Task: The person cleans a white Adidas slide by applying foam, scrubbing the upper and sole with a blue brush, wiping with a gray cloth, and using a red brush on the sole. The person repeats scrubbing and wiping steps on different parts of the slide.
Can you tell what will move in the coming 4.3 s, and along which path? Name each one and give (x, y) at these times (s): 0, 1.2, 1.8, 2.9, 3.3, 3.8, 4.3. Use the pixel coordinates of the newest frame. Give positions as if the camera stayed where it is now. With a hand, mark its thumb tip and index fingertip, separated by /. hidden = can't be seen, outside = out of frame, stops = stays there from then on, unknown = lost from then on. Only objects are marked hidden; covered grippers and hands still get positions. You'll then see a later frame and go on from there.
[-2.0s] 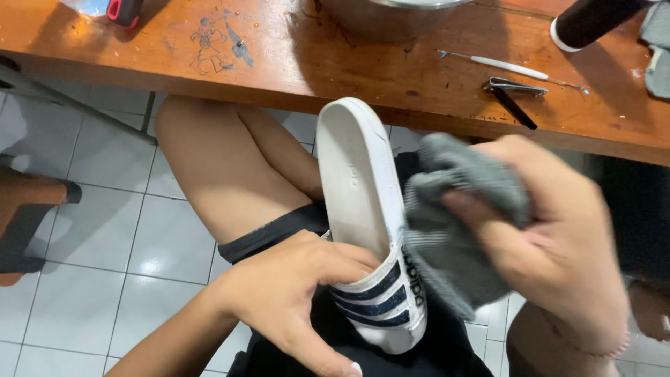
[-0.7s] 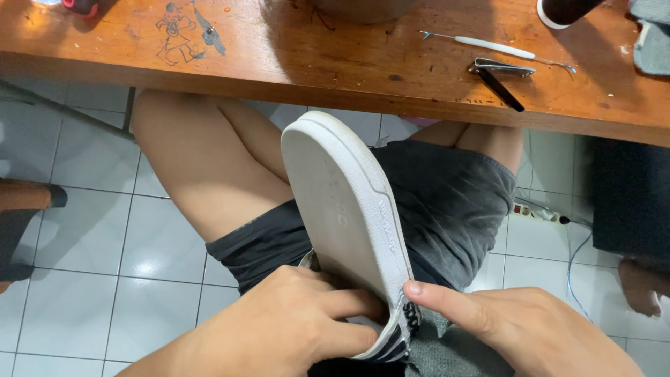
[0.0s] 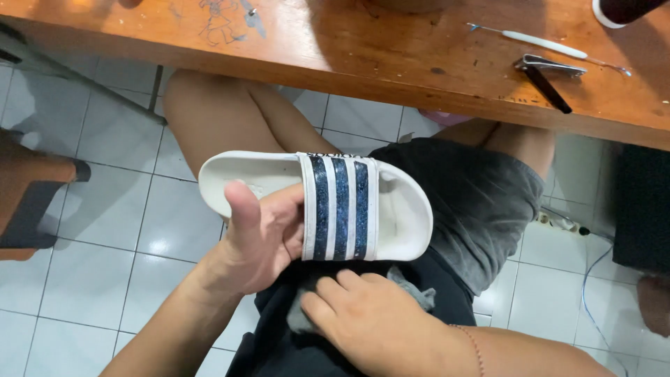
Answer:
white Adidas slide with navy stripes: (319, 206) (319, 197) (271, 203) (308, 205) (332, 203) (434, 174) (365, 188)
small gray cloth: (403, 291) (440, 284) (426, 255) (343, 245) (379, 240) (389, 226) (373, 236)
left hand: (237, 203)/(361, 204) (216, 198)/(340, 159) (255, 193)/(300, 168) (379, 338)/(375, 221) (378, 256)/(398, 253) (343, 239)/(316, 214) (357, 222)/(367, 224)
right hand: (320, 312)/(317, 299) (444, 327)/(441, 280) (459, 251)/(443, 225) (390, 343)/(379, 226) (408, 241)/(430, 173) (425, 226)/(462, 204) (399, 251)/(436, 234)

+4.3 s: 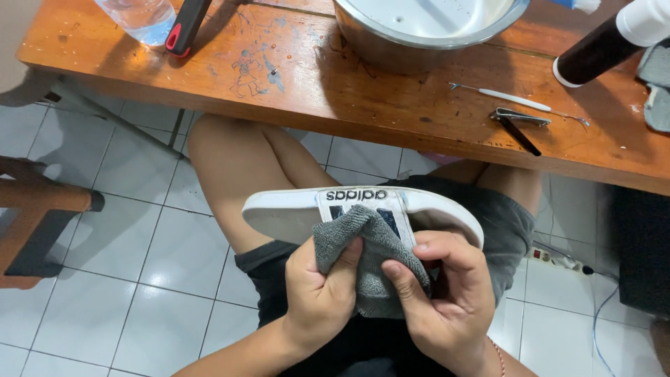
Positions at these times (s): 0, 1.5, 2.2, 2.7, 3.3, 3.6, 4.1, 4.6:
white Adidas slide with navy stripes: (361, 209) (387, 206) (376, 212) (382, 212) (371, 210) (398, 221) (401, 223) (415, 224)
small gray cloth: (368, 253) (367, 279) (382, 332) (374, 339) (467, 285) stops
left hand: (354, 239)/(363, 243) (288, 266)/(392, 189) (246, 208)/(365, 172) (265, 227)/(358, 183) (384, 311)/(370, 305) (395, 323)/(385, 311) (396, 325)/(385, 312) (398, 290)/(383, 265)
right hand: (392, 268)/(424, 251) (385, 314)/(361, 301) (414, 332)/(381, 323) (410, 332)/(379, 321) (483, 258)/(479, 233) (477, 267)/(471, 227) (438, 311)/(436, 200) (415, 311)/(437, 197)

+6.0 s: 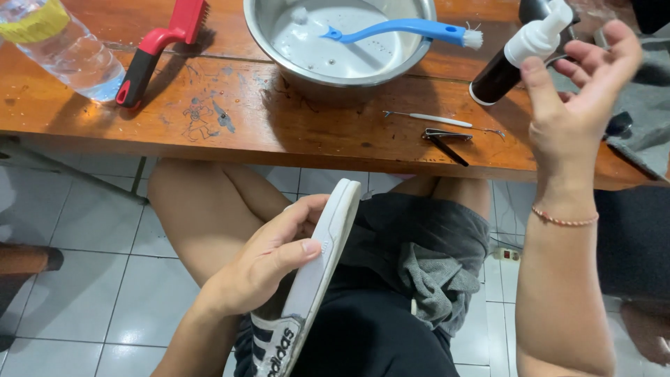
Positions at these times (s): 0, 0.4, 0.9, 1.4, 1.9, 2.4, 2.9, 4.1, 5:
white Adidas slide with navy stripes: (312, 278) (311, 280) (321, 285) (317, 284) (322, 284) (313, 279) (286, 271) (294, 246) (307, 295)
black foam bottle with white pump: (516, 58) (546, 86) (374, 253) (367, 249) (376, 219) (556, 90) (550, 67) stops
red brush with black grip: (159, 44) (159, 44) (159, 44) (159, 44) (159, 44) (159, 44) (159, 44) (352, 34) outside
left hand: (316, 244)/(340, 205) (320, 227)/(340, 218) (329, 223)/(341, 217) (320, 209)/(338, 216) (326, 214)/(339, 218) (316, 209)/(332, 219) (277, 212)/(297, 217) (289, 208)/(304, 210) (308, 227)/(322, 232)
right hand: (528, 63)/(599, 33) (564, 83)/(564, 66) (394, 243)/(367, 255) (356, 256)/(366, 225) (360, 211)/(379, 194) (549, 74)/(573, 56) (406, 101)/(389, 107) (376, 31)/(377, 38) outside

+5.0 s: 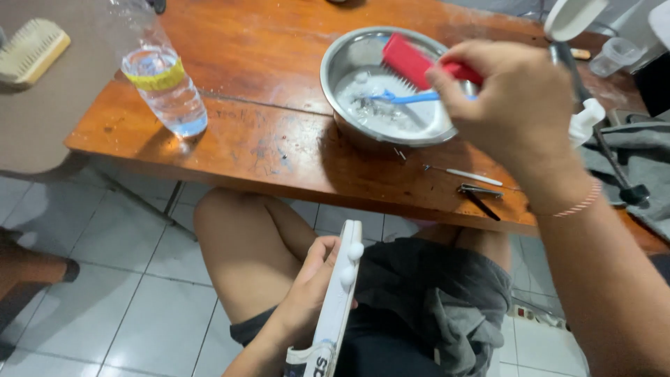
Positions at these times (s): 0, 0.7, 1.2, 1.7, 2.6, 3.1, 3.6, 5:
white Adidas slide with navy stripes: (335, 302) (349, 321) (348, 317) (346, 316) (355, 319) (361, 318) stops
red brush with black grip: (429, 68) (388, 256) (393, 245) (390, 249) (418, 205) (409, 222) (415, 246) (426, 239)
left hand: (342, 241)/(350, 249) (360, 253)/(364, 261) (357, 251)/(363, 257) (358, 253)/(364, 258) (366, 260)/(370, 260) (369, 268)/(376, 262) (374, 271)/(380, 265) (376, 277)/(380, 267)
right hand: (434, 75)/(443, 67) (393, 244)/(407, 247) (399, 256)/(414, 256) (402, 260)/(408, 259) (417, 207)/(427, 208) (409, 219)/(417, 224) (413, 228)/(421, 232) (422, 220)/(430, 224)

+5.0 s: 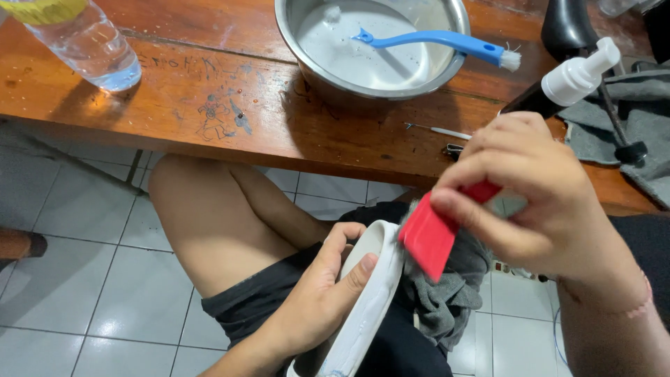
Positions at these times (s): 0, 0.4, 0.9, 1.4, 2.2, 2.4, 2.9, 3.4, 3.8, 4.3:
white Adidas slide with navy stripes: (361, 306) (346, 304) (331, 335) (345, 310) (345, 302) (345, 298) (348, 299) (350, 299) (353, 301) (367, 300)
red brush with black grip: (438, 228) (390, 301) (355, 294) (357, 261) (388, 244) (390, 240) (376, 318) (441, 203) (419, 239) (445, 217)
left hand: (373, 263)/(376, 249) (364, 245)/(367, 238) (361, 236)/(361, 235) (357, 233)/(356, 229) (355, 228)/(355, 231) (355, 232)/(357, 231) (355, 232)/(359, 232) (360, 241)/(365, 235) (364, 248)/(370, 237) (374, 266)/(381, 246)
right hand: (428, 201)/(437, 205) (398, 236)/(421, 243) (374, 244)/(390, 248) (375, 213)/(396, 228) (388, 213)/(410, 222) (391, 232)/(403, 233) (381, 280)/(402, 276) (434, 179)/(457, 181) (420, 201)/(424, 207) (437, 190)/(442, 200)

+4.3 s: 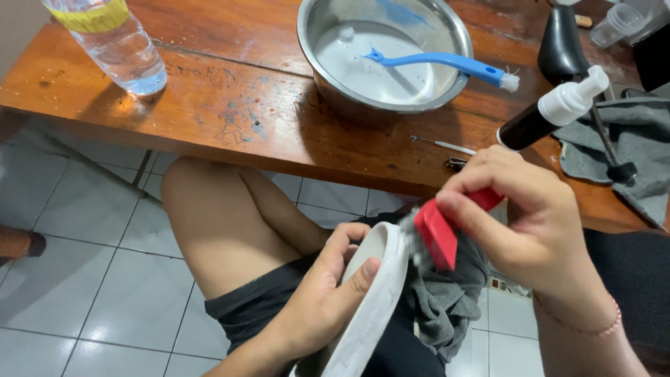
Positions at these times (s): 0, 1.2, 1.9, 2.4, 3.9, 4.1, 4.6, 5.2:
white Adidas slide with navy stripes: (368, 304) (354, 300) (348, 304) (344, 295) (318, 294) (304, 295) (303, 292) (372, 241)
small gray cloth: (445, 309) (445, 309) (445, 309) (445, 309) (445, 309) (445, 309) (445, 309) (315, 356)
red brush with black grip: (445, 225) (419, 275) (386, 289) (482, 76) (278, 75) (276, 81) (292, 110) (292, 110)
left hand: (376, 270)/(382, 252) (366, 253)/(375, 244) (357, 243)/(370, 241) (351, 240)/(365, 238) (319, 231)/(337, 233) (314, 231)/(328, 227) (320, 231)/(332, 227) (370, 244)/(368, 248)
right hand: (438, 199)/(442, 210) (427, 239)/(439, 241) (402, 284)/(412, 277) (483, 70)/(496, 77) (322, 97)/(297, 78) (304, 108)/(291, 88) (423, 320)/(433, 268) outside/(331, 335)

